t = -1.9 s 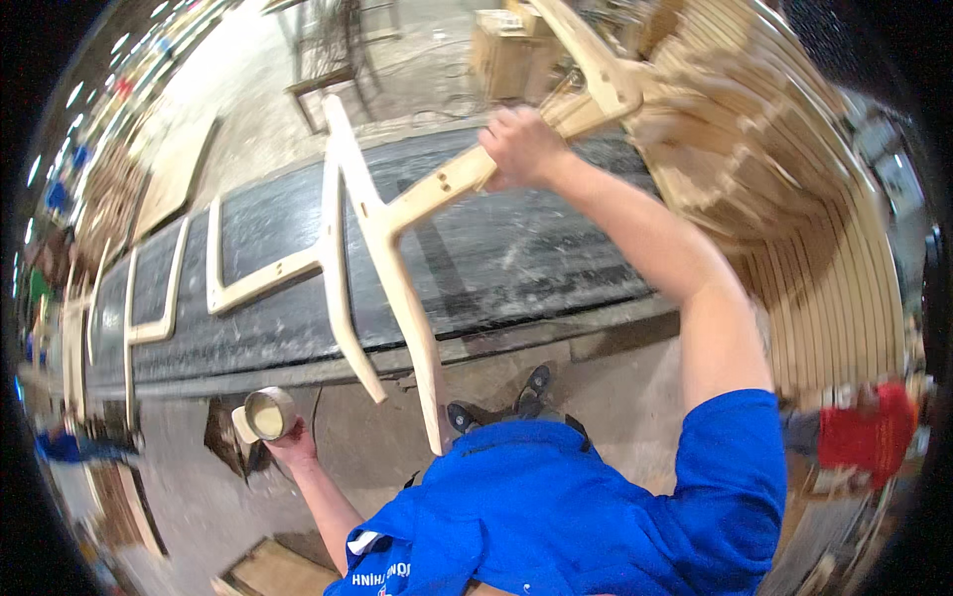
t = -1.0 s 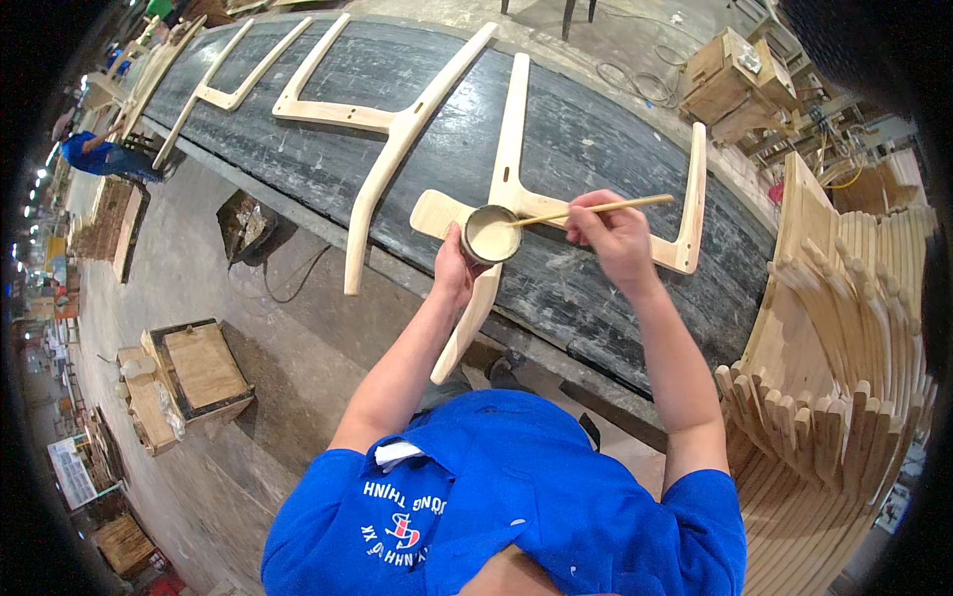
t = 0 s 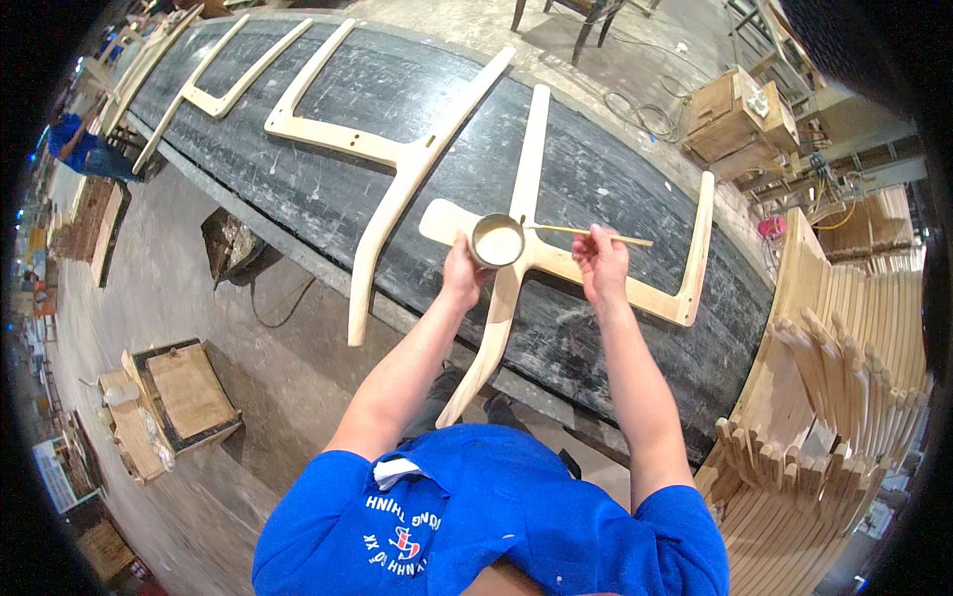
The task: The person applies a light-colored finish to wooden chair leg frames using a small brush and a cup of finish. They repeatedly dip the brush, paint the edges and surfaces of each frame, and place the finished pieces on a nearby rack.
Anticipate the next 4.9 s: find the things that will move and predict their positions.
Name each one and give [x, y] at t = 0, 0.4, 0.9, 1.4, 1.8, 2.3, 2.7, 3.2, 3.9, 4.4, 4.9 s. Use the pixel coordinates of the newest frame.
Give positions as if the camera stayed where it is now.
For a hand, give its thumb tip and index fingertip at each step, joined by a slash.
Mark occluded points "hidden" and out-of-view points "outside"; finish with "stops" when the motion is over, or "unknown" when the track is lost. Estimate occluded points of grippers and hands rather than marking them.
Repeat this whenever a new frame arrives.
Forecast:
metal cup with flat wooden paddle: [493, 240] [424, 276] [427, 283] [474, 269] [543, 278] [594, 274] [513, 285] [497, 305] [513, 310] [629, 314] [667, 321]
thin wooden brush stick: [588, 234] [567, 205] [535, 206] [571, 232] [624, 276] [634, 282] [640, 262] [628, 260] [628, 278] [695, 321] [714, 346]
left hand: [459, 231]/[486, 230] [397, 269]/[420, 261] [401, 274]/[423, 267] [441, 259]/[465, 256] [512, 265]/[532, 263] [558, 261]/[578, 262] [487, 282]/[510, 275] [469, 300]/[491, 289] [486, 305]/[508, 295] [607, 300]/[620, 298] [648, 311]/[660, 307]
right hand: [598, 225]/[595, 234] [551, 205]/[559, 207] [525, 209]/[535, 209] [558, 236]/[558, 232] [624, 267]/[617, 273] [661, 277]/[651, 288] [637, 257]/[638, 266] [618, 257]/[626, 261] [624, 277]/[622, 273] [692, 316]/[685, 319] [720, 341]/[716, 342]

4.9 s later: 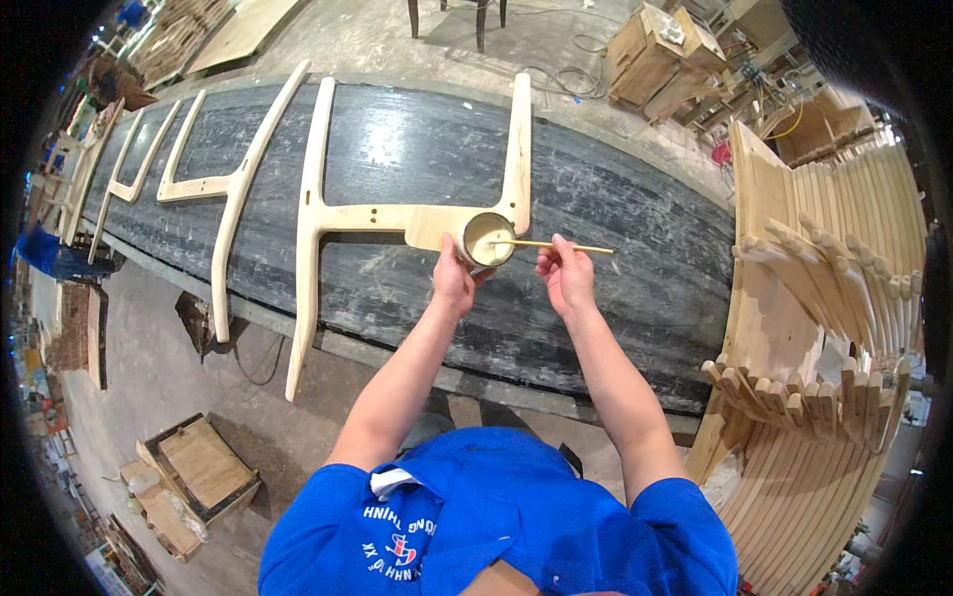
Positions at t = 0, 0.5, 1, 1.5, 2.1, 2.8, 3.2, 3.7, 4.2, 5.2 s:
metal cup with flat wooden paddle: [484, 240] [425, 263] [406, 289] [407, 291] [396, 300] [481, 308] [445, 349] [512, 354] [521, 355] [564, 320]
thin wooden brush stick: [554, 246] [553, 206] [526, 201] [530, 190] [614, 180] hidden hidden [784, 492] [741, 420] [646, 307]
h-shaped wooden chair leg frame: hidden hidden hidden hidden hidden [921, 254] [917, 292] [771, 219] [623, 300] [623, 300]
left hand: [445, 235]/[472, 228] [395, 265]/[420, 254] [377, 288]/[402, 277] [376, 291]/[400, 279] [376, 293]/[397, 282] [457, 308]/[477, 294] [427, 347]/[447, 335] [492, 348]/[506, 334] [501, 349]/[517, 340] [533, 318]/[551, 308]
right hand: [559, 237]/[555, 241] [545, 200]/[553, 207] [518, 203]/[527, 203] [520, 194]/[527, 192] [625, 177]/[617, 177] unknown

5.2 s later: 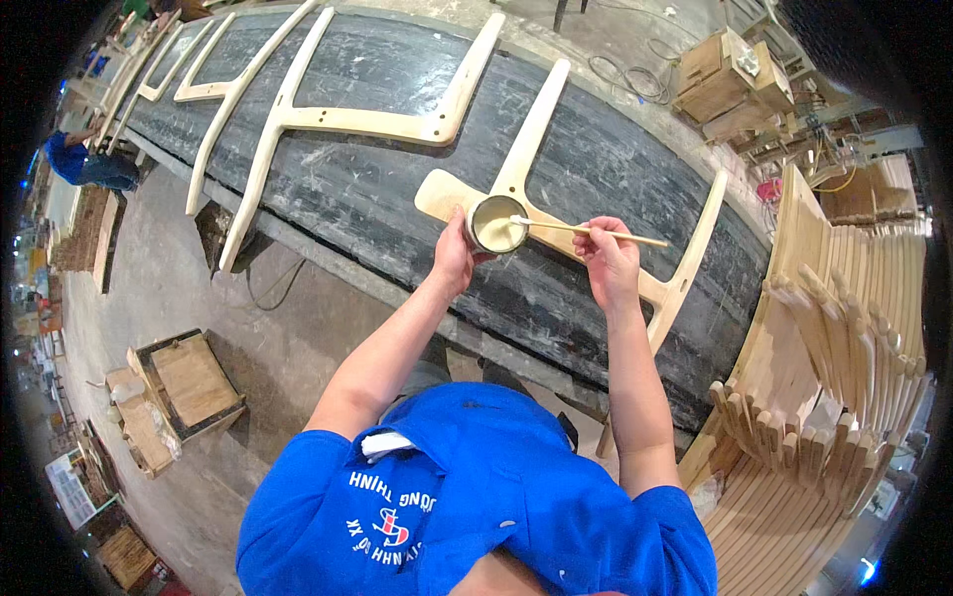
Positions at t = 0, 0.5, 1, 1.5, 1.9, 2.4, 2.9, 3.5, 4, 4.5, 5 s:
metal cup with flat wooden paddle: [494, 223] [474, 204] [406, 239] [411, 245] [413, 251] [482, 228] [564, 245] [558, 248] [528, 262] [542, 274] [587, 277]
thin wooden brush stick: [590, 231] [575, 197] [536, 188] [544, 167] [530, 178] [576, 203] [642, 270] [677, 270] [654, 263] [651, 262] [682, 284]
left hand: [457, 207]/[485, 208] [441, 189]/[467, 190] [375, 233]/[401, 226] [381, 238]/[407, 231] [383, 242]/[410, 235] [444, 220]/[469, 217] [532, 230]/[555, 232] [528, 235]/[548, 233] [500, 251]/[523, 247] [515, 264]/[538, 260] [563, 266]/[578, 261]
right hand: [597, 226]/[594, 222] [580, 190]/[579, 196] [521, 188]/[531, 190] [532, 168]/[541, 171] [517, 175]/[530, 177] [560, 203]/[562, 203] [649, 266]/[646, 266] [671, 262]/[671, 269] [646, 261]/[653, 265] [643, 261]/[650, 261] [674, 289]/[672, 287]

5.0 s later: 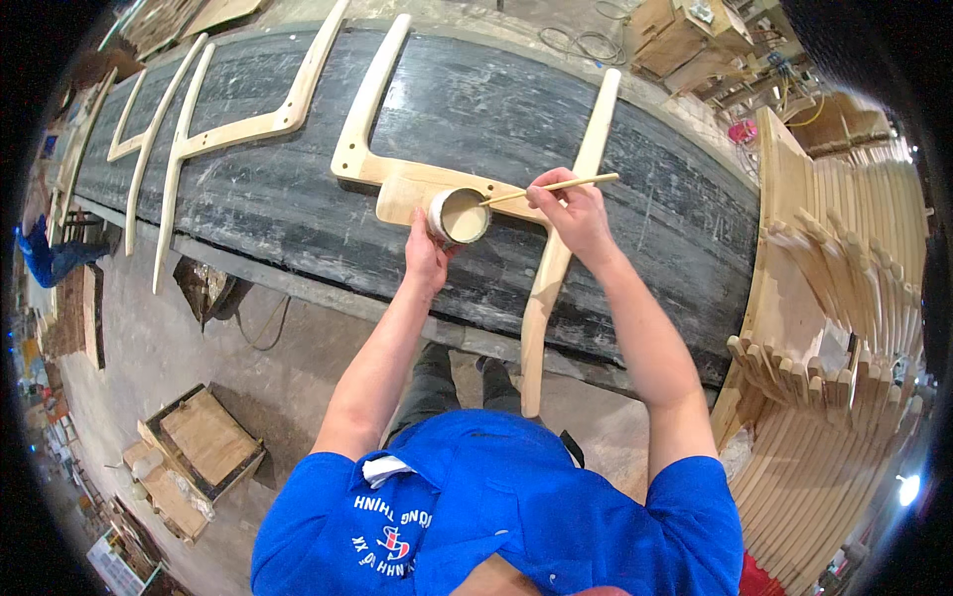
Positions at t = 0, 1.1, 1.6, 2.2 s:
metal cup with flat wooden paddle: [456, 216] [535, 206] [473, 231] [466, 235]
thin wooden brush stick: [549, 188] [656, 198] [604, 189] [622, 173]
left hand: [419, 209]/[444, 202] [496, 194]/[526, 192] [439, 226]/[470, 216] [431, 230]/[463, 220]
right hand: [536, 194]/[539, 194] [649, 189]/[647, 194] [595, 190]/[603, 191] [605, 178]/[612, 179]

